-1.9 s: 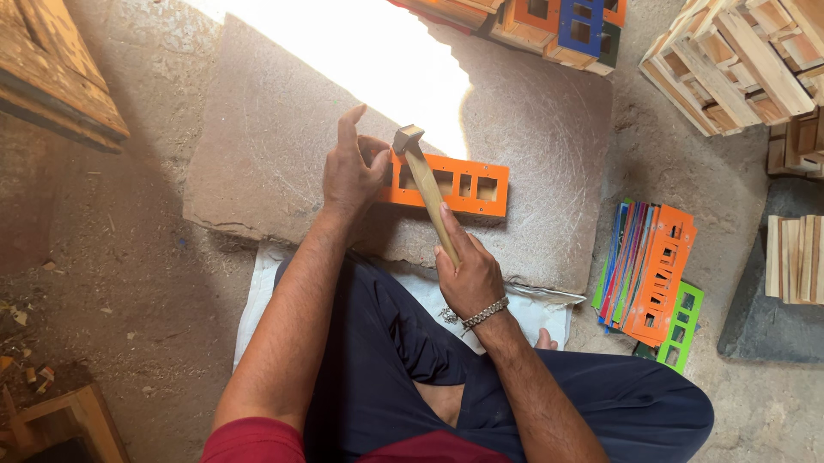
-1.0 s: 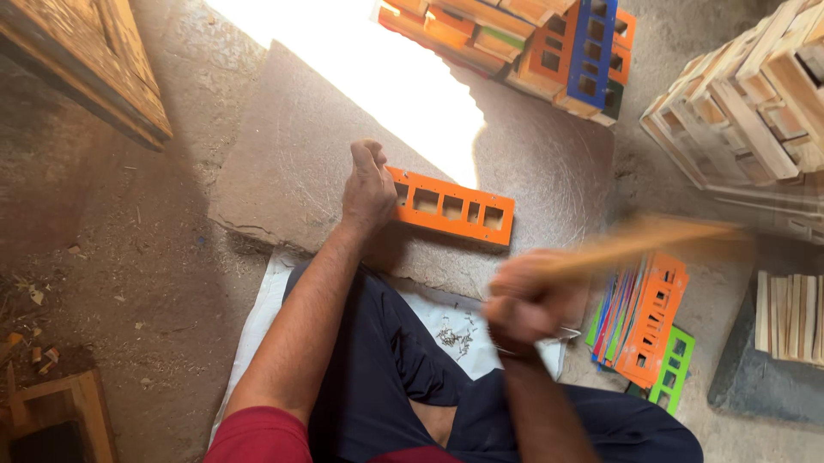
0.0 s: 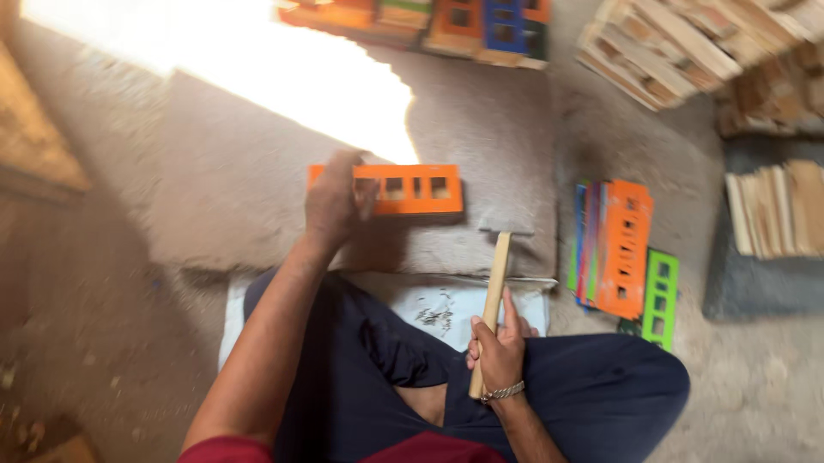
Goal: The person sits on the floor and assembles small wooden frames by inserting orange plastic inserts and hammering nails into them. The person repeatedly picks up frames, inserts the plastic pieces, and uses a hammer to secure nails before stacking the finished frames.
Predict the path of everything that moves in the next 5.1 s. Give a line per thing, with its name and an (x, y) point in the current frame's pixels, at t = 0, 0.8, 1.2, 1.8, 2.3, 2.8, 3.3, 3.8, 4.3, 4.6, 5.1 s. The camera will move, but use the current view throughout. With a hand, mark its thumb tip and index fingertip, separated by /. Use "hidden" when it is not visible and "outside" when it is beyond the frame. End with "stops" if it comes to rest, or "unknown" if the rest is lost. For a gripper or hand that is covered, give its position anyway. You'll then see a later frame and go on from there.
wooden-handled hammer: (494, 293) (517, 234) (467, 216) (505, 227) (490, 258) (483, 265) stops
wooden frame with orange plate: (386, 190) (420, 188) (412, 184) (411, 178) (394, 181) (524, 190) (573, 8) (540, 10) stops
rectangular wooden frame: hidden hidden hidden hidden hidden hidden hidden hidden outside (787, 74) (474, 266)
left hand: (374, 185)/(361, 155) (465, 220)/(405, 180) (458, 215)/(393, 174) (456, 215)/(391, 175) (451, 222)/(404, 182) (493, 211)/(450, 182) (456, 197)/(425, 165) (451, 202)/(423, 168) (455, 199)/(425, 164) (451, 204)/(424, 169) (450, 255)/(439, 247)
right hand: (475, 320)/(505, 286) (529, 328)/(565, 280) (500, 327)/(517, 276) (518, 329)/(555, 292) (501, 283)/(530, 251) (567, 229)/(574, 208) (593, 19)/(600, 12) outside outside (718, 142)/(753, 133) (461, 361)/(462, 349)

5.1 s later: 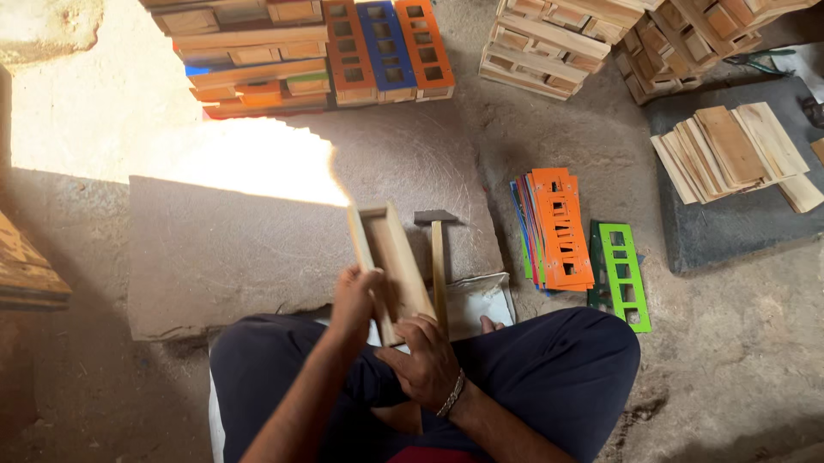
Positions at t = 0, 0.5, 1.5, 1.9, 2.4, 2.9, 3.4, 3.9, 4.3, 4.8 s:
wooden-handled hammer: (439, 270) (437, 273) (435, 276) (439, 304) (348, 292) (436, 267) (467, 266) stops
rectangular wooden frame: (391, 274) (326, 240) (324, 242) (327, 240) (353, 214) (342, 218) (346, 230) (339, 229) (337, 226) (336, 234)
orange plastic plate: (561, 228) (561, 228) (561, 228) (561, 228) (561, 228) (561, 228) (561, 228) (557, 221) (493, 186) (326, 222)
left hand: (375, 271)/(369, 267) (344, 251)/(329, 206) (327, 253)/(324, 208) (288, 284)/(264, 260) (319, 262)/(305, 248) (311, 257)/(307, 244) (327, 248)/(300, 232) (319, 253)/(326, 247) (309, 252)/(311, 231) (259, 232)/(265, 230)
right hand: (387, 359)/(381, 347) (434, 289)/(425, 295) (422, 319)/(432, 303) (420, 329)/(427, 330) (348, 340)/(354, 297) (415, 298)/(418, 293) (478, 271)/(491, 245) (537, 257)/(580, 220) (491, 235)/(519, 180) (365, 245)/(355, 184)

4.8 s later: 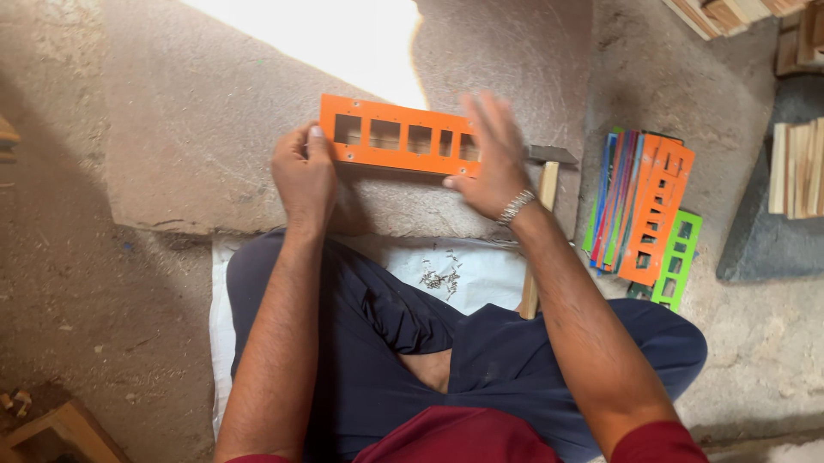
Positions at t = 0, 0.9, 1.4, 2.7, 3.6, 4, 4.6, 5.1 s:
wooden-handled hammer: (543, 216) (543, 216) (543, 216) (542, 223) (540, 225) (542, 223) (547, 222) (520, 186)
left hand: (312, 128)/(317, 124) (328, 161)/(333, 101) (356, 163)/(308, 101) (457, 292)/(452, 282) (474, 133)/(473, 128) (485, 119)/(481, 122) (486, 125)/(484, 128) (483, 128)/(490, 101)
right hand: (450, 184)/(468, 97) (477, 179)/(470, 108) (478, 181)/(521, 119) (523, 287)/(555, 254) (526, 273)/(533, 253) (530, 265)/(532, 247) (556, 242)/(541, 233) (525, 248)/(550, 209)

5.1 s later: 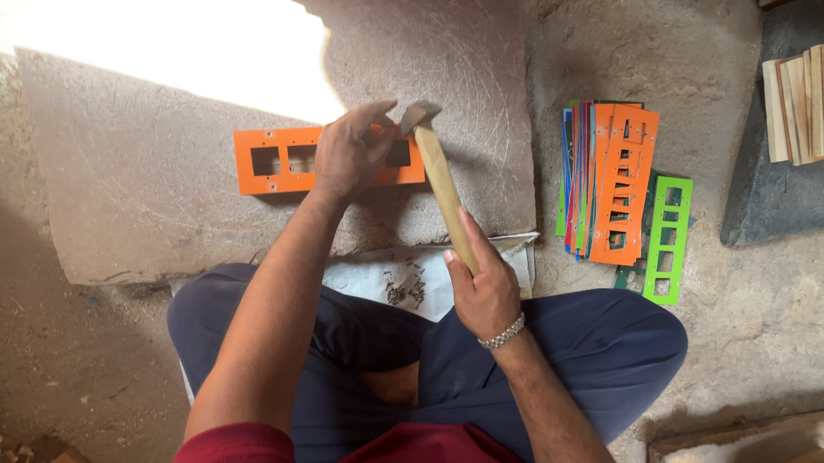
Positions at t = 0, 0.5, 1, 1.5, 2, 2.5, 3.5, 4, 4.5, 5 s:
wooden-handled hammer: (444, 188) (439, 182) (438, 186) (711, 179) (464, 210) (486, 221) (711, 254) (563, 128) (457, 226) (491, 228)
left hand: (391, 135)/(392, 106) (389, 131)/(359, 76) (387, 132)/(354, 72) (359, 122)/(337, 70) (368, 124)/(354, 79) (375, 202)/(361, 114) (363, 195)/(363, 140) (364, 191)/(361, 136) (365, 200)/(359, 129) (270, 202)/(264, 100)
right hand: (447, 255)/(465, 210) (445, 250)/(460, 206) (444, 253)/(456, 209) (576, 244)/(696, 205) (456, 278)/(482, 240) (469, 282)/(495, 242) (585, 272)/(696, 245) (484, 245)/(539, 215) (446, 285)/(473, 242) (476, 259)/(498, 227)

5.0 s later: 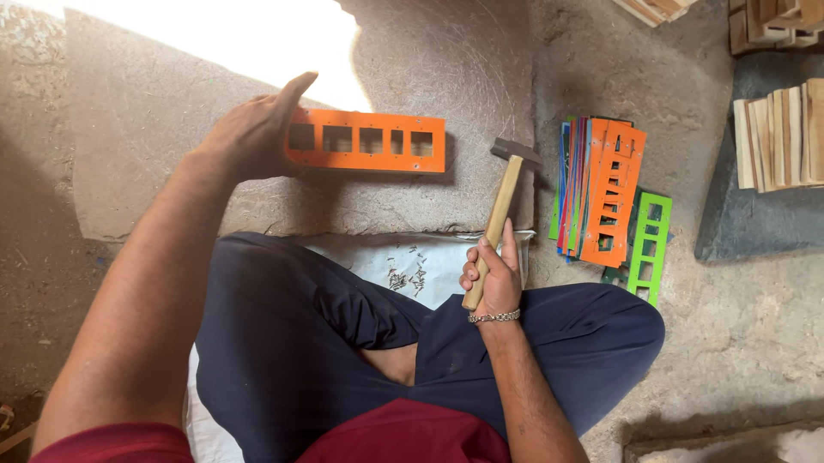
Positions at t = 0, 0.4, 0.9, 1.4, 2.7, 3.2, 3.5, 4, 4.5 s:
wooden-handled hammer: (500, 212) (501, 218) (499, 224) (503, 220) (499, 220) (495, 217) (453, 198) (362, 168) (353, 151)
left hand: (299, 170)/(308, 74) (325, 189)/(335, 81) (412, 281)/(413, 274) (426, 292)/(418, 282) (321, 138)/(327, 134) (319, 104)/(315, 111) (319, 109)/(317, 114) (308, 109)/(301, 87) (304, 113)/(262, 61)
right hand: (484, 241)/(503, 216) (488, 242)/(505, 217) (486, 250)/(504, 221) (486, 249)/(504, 222) (485, 245)/(504, 220) (476, 245)/(502, 218) (438, 259)/(463, 219) (374, 234)/(385, 190) (370, 219)/(374, 175)

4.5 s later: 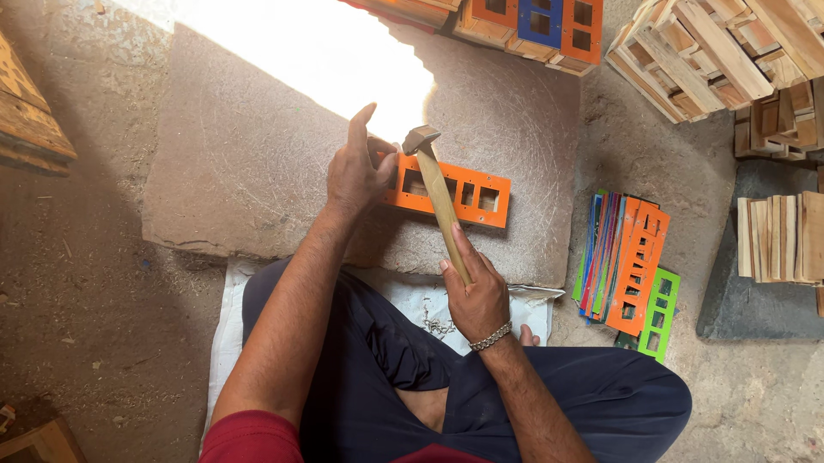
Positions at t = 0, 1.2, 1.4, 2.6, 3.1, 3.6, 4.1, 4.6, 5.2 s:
wooden-handled hammer: (439, 199) (435, 200) (446, 206) (510, 246) (539, 293) (545, 297) (555, 281) (536, 278) (529, 273)
rectangular wooden frame: (436, 195) (436, 195) (436, 195) (433, 196) (429, 169) (433, 222) (440, 229) stops
orange plastic plate: (436, 188) (436, 188) (436, 188) (433, 187) (429, 159) (436, 210) (443, 215) stops
left hand: (393, 156)/(370, 107) (394, 154)/(366, 98) (394, 157)/(364, 100) (397, 165)/(384, 127) (437, 212)/(411, 185) (446, 227)/(475, 182) (482, 341)/(485, 321) (481, 348)/(468, 336) (477, 349)/(470, 344)
right hand: (444, 265)/(456, 225) (444, 267)/(454, 228) (450, 265)/(466, 223) (491, 303)/(522, 268) (516, 318)/(547, 294) (522, 318)/(552, 294) (524, 316)/(563, 288) (513, 320)/(547, 288) (507, 320)/(533, 287)

